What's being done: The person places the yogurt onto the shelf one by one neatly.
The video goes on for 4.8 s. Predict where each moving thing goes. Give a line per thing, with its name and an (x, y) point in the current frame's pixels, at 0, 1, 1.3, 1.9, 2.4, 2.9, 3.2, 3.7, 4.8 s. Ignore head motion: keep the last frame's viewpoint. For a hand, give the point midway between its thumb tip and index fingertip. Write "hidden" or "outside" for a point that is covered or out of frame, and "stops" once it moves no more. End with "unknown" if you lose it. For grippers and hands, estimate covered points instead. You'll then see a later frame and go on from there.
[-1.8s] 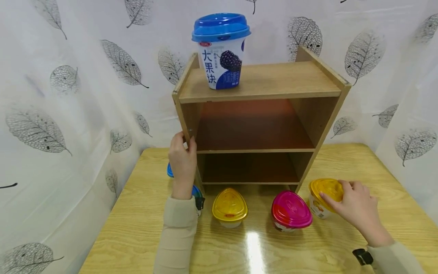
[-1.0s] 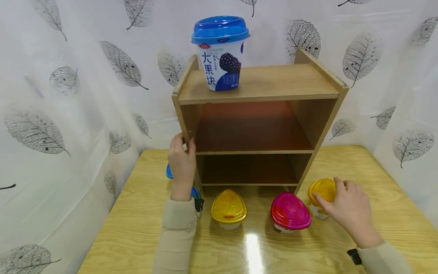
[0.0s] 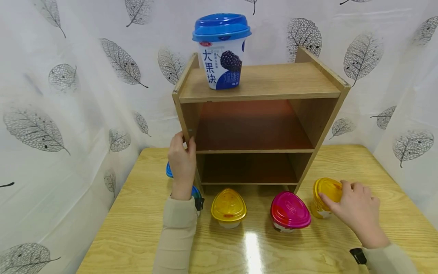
yellow-lidded yogurt cup: (325, 196) (326, 198) (326, 197) (327, 198) (327, 198) (327, 198) (327, 198) (330, 198) (374, 129)
right hand: (331, 190) (333, 193) (334, 193) (339, 192) (340, 201) (328, 206) (326, 206) (330, 205) (369, 132)

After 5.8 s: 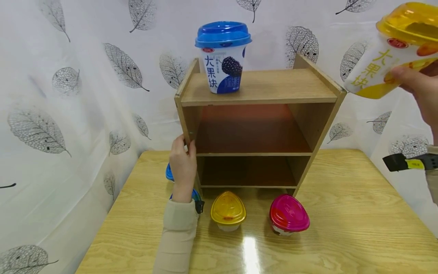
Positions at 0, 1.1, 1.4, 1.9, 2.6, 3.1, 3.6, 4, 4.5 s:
yellow-lidded yogurt cup: hidden (320, 50) (315, 52) (311, 55) stops

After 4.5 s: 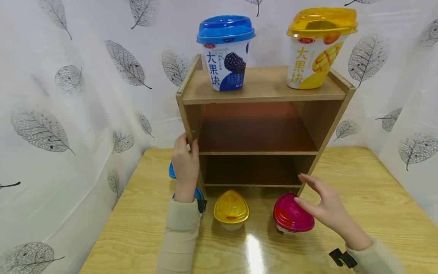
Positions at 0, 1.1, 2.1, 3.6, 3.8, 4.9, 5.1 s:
right hand: (298, 189) (286, 207) (287, 207) (292, 204) stops

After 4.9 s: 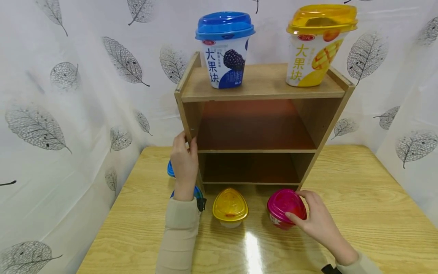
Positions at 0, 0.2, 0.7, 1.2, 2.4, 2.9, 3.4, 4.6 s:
pink-lidded strawberry yogurt cup: (285, 209) (286, 209) (285, 208) (285, 208) (286, 208) (284, 208) (284, 208) (283, 199)
right hand: (291, 205) (291, 204) (292, 203) (297, 211) (288, 214) (287, 214) (287, 216) (285, 203)

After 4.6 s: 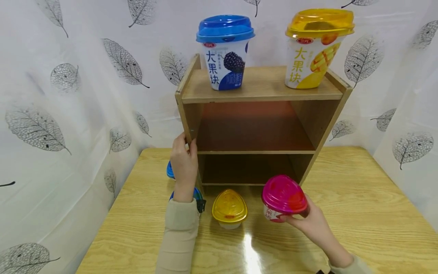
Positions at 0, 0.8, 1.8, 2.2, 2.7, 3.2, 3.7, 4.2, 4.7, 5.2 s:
pink-lidded strawberry yogurt cup: (283, 199) (276, 179) (247, 143) (240, 137) (236, 131) (234, 129) (234, 129) (233, 127) (230, 126) (229, 126)
right hand: (284, 203) (277, 186) (249, 150) (242, 144) (240, 136) (241, 131) (246, 137) (243, 134) stops

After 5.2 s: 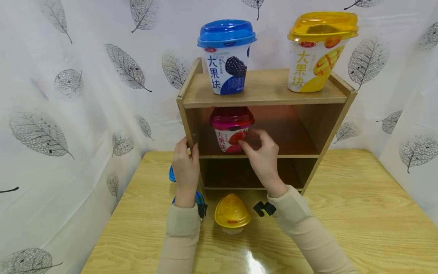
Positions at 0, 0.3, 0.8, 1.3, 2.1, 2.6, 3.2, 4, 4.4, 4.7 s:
right hand: (243, 135) (241, 134) (247, 151) (246, 179) (239, 199) (231, 205) stops

